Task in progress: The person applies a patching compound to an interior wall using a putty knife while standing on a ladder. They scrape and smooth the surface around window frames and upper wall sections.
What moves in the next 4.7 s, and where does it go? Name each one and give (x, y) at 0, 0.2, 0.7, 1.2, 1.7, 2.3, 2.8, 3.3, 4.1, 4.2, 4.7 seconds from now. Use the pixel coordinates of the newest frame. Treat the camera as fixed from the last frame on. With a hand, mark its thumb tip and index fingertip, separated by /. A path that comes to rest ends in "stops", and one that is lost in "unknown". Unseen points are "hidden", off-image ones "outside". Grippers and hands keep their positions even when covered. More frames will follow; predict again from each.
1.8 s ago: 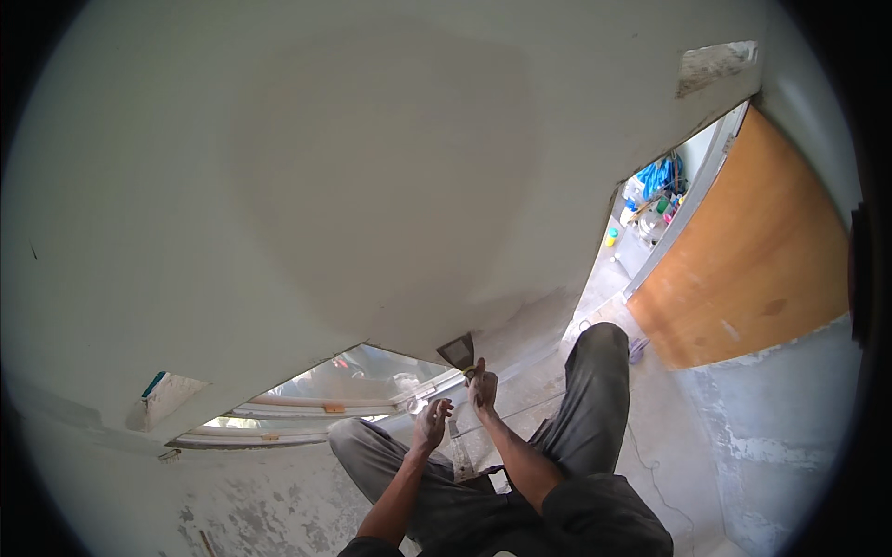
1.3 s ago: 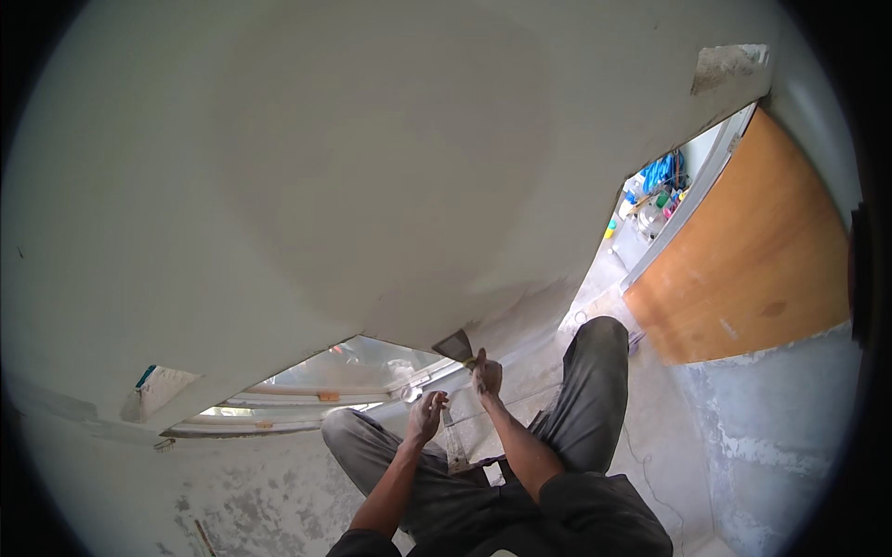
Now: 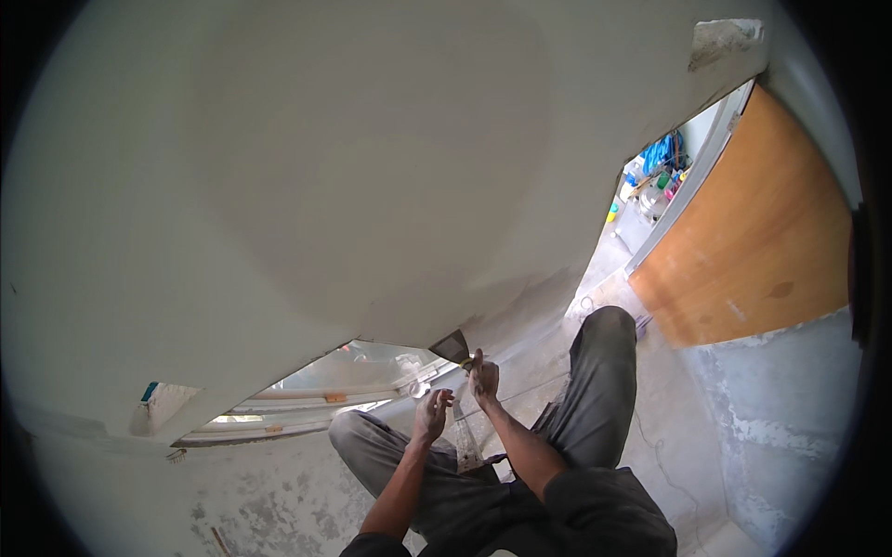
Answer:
metal putty knife with yellow and black handle: (456, 351) (448, 348) (456, 350) (449, 358) (454, 358) (467, 352) (478, 338) (485, 340) (481, 343) (483, 335) (482, 344)
left hand: (444, 392)/(449, 393) (444, 392)/(450, 393) (444, 393)/(449, 394) (444, 390)/(450, 392) (444, 392)/(449, 391) (477, 363)/(486, 361) (487, 345)/(495, 363) (490, 344)/(501, 363) (487, 349)/(493, 365) (486, 344)/(489, 352) (487, 350)/(489, 361)
right hand: (477, 350)/(470, 373) (470, 346)/(461, 370) (480, 349)/(471, 373) (468, 363)/(460, 384) (476, 362)/(466, 383) (514, 346)/(509, 356) (577, 335)/(564, 347) (567, 338)/(557, 352) stops

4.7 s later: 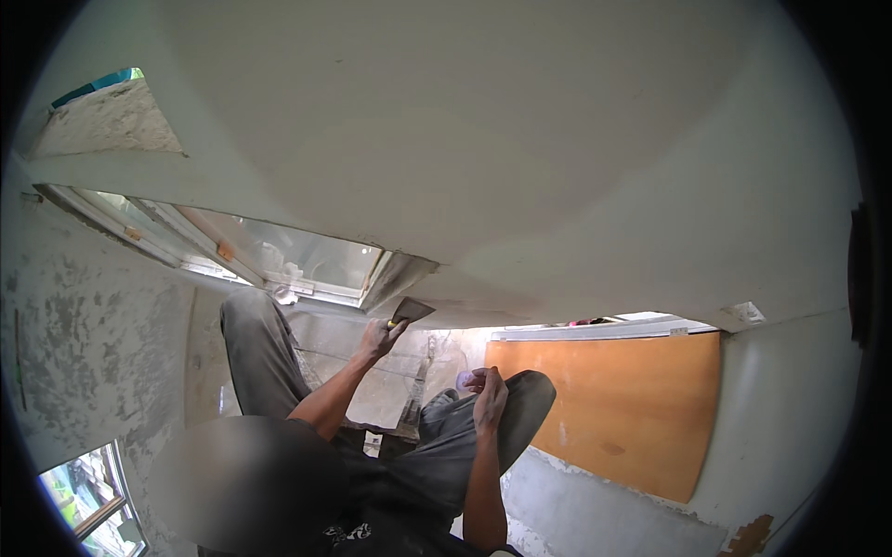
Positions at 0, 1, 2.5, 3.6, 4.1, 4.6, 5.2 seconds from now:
metal putty knife with yellow and black handle: (407, 313) (423, 315) (414, 312) (416, 311) (414, 310) (422, 303) (427, 302)
left hand: (409, 322)/(398, 331) (420, 321)/(410, 330) (417, 318)/(408, 327) (417, 320)/(407, 331) (416, 318)/(405, 327) (420, 312)/(409, 321) (426, 309)/(413, 318)

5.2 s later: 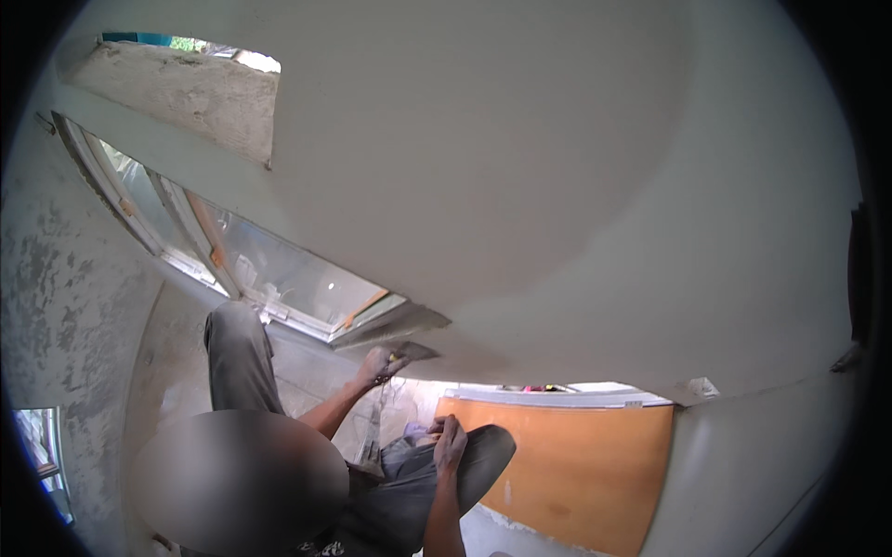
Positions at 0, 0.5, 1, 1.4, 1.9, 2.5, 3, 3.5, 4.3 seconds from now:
metal putty knife with yellow and black handle: (410, 354) (398, 356) (403, 351) (401, 355) (410, 361) (395, 359) (407, 355) (388, 357) (410, 349)
left hand: (408, 360)/(392, 365) (399, 365)/(382, 372) (401, 361)/(383, 367) (402, 362)/(383, 369) (407, 367)/(391, 375) (395, 367)/(379, 379) (405, 363)/(390, 369) (391, 365)/(375, 373) (409, 358)/(392, 364)

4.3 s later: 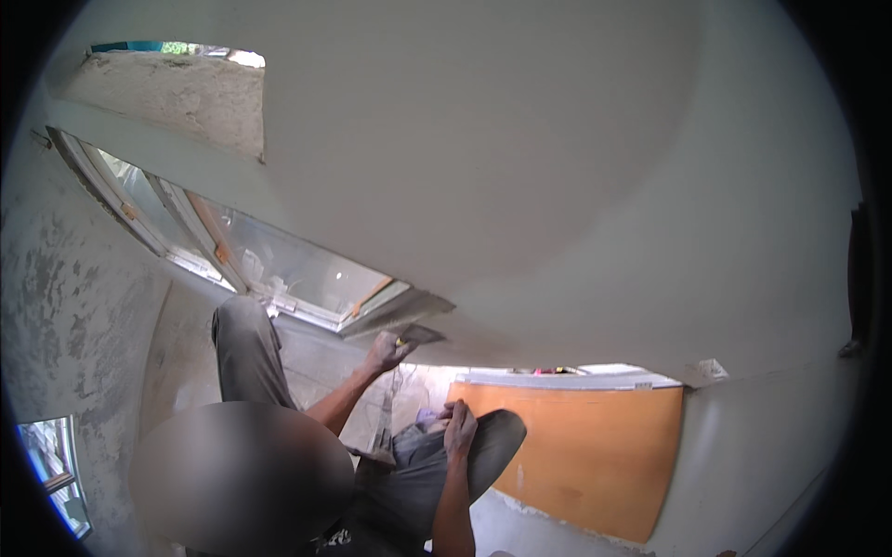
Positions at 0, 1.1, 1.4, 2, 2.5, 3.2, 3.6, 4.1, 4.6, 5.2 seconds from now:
metal putty knife with yellow and black handle: (415, 337) (400, 349) (405, 345) (401, 346) (397, 346) (397, 348) (400, 347) (399, 351) (393, 349) (390, 342)
left hand: (414, 346)/(398, 353) (401, 356)/(389, 367) (407, 351)/(396, 357) (399, 354)/(384, 363) (397, 353)/(382, 360) (398, 357)/(382, 365) (400, 357)/(383, 366) (400, 358)/(385, 370) (394, 358)/(379, 367) (390, 351)/(373, 359)
right hand: (462, 403)/(447, 410) (460, 404)/(447, 412) (461, 404)/(448, 412) (460, 404)/(447, 412) (457, 404)/(444, 412) (459, 406)/(447, 415) (459, 404)/(447, 411) (456, 401)/(444, 411) (455, 403)/(445, 411) (445, 416)/(431, 416)

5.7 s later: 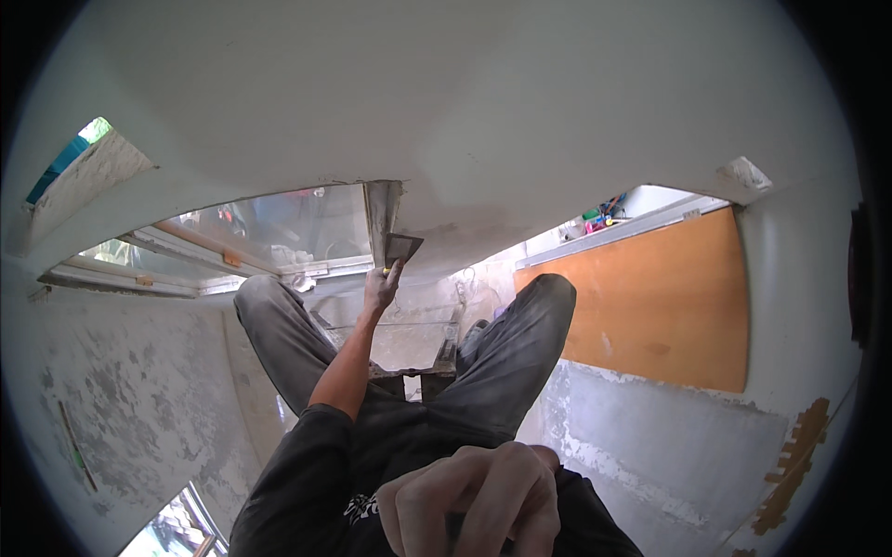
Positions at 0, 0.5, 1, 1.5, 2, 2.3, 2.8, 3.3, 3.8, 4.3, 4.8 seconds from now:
metal putty knife with yellow and black handle: (399, 252) (391, 252) (394, 261) (390, 270) (390, 251) (393, 255) (402, 257) (397, 257) stops
left hand: (400, 261)/(392, 286) (394, 264)/(386, 289) (394, 272)/(381, 296) (391, 281)/(379, 305) (395, 261)/(389, 282) (397, 265)/(393, 286) (407, 264)/(404, 287) (402, 263)/(399, 283) (400, 268)/(395, 289) (394, 261)/(390, 278) (398, 260)/(396, 276)
right hand: outside outside outside (622, 527)/(578, 548) (411, 279)/(411, 279) (405, 273)/(398, 269) (410, 272)/(394, 271) (408, 265)/(391, 271) (406, 268)/(391, 270) (401, 264)/(387, 267) (399, 266)/(391, 267)

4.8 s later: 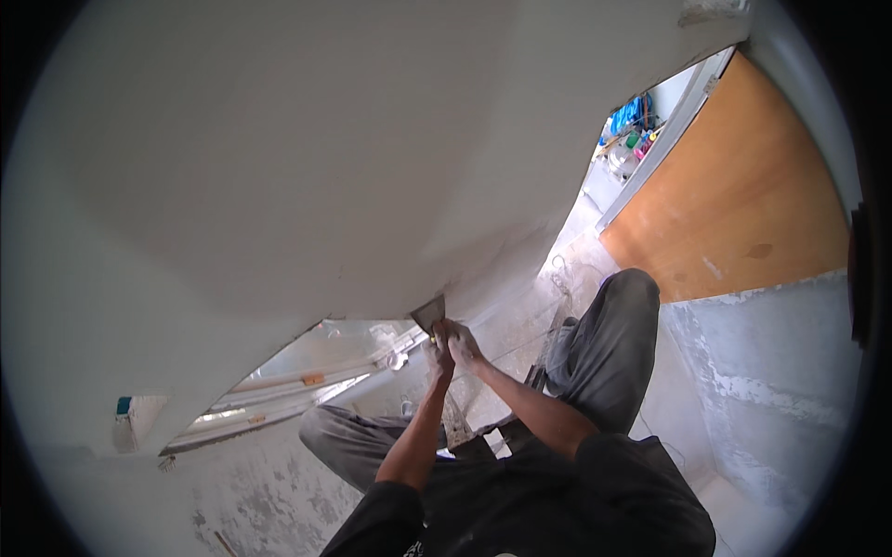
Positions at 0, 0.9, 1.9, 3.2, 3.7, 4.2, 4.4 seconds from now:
metal putty knife with yellow and black handle: (431, 317) (409, 324) (411, 331) (405, 331) (419, 326) (402, 330) (411, 321)
left hand: (437, 324)/(448, 335) (420, 334)/(439, 341) (420, 332)/(440, 334) (413, 334)/(432, 334) (421, 332)/(439, 340) (413, 330)/(433, 333) (417, 325)/(434, 334)
right hand: (441, 329)/(436, 332) (426, 336)/(423, 334) (431, 332)/(426, 334) (422, 333)/(419, 333) stops

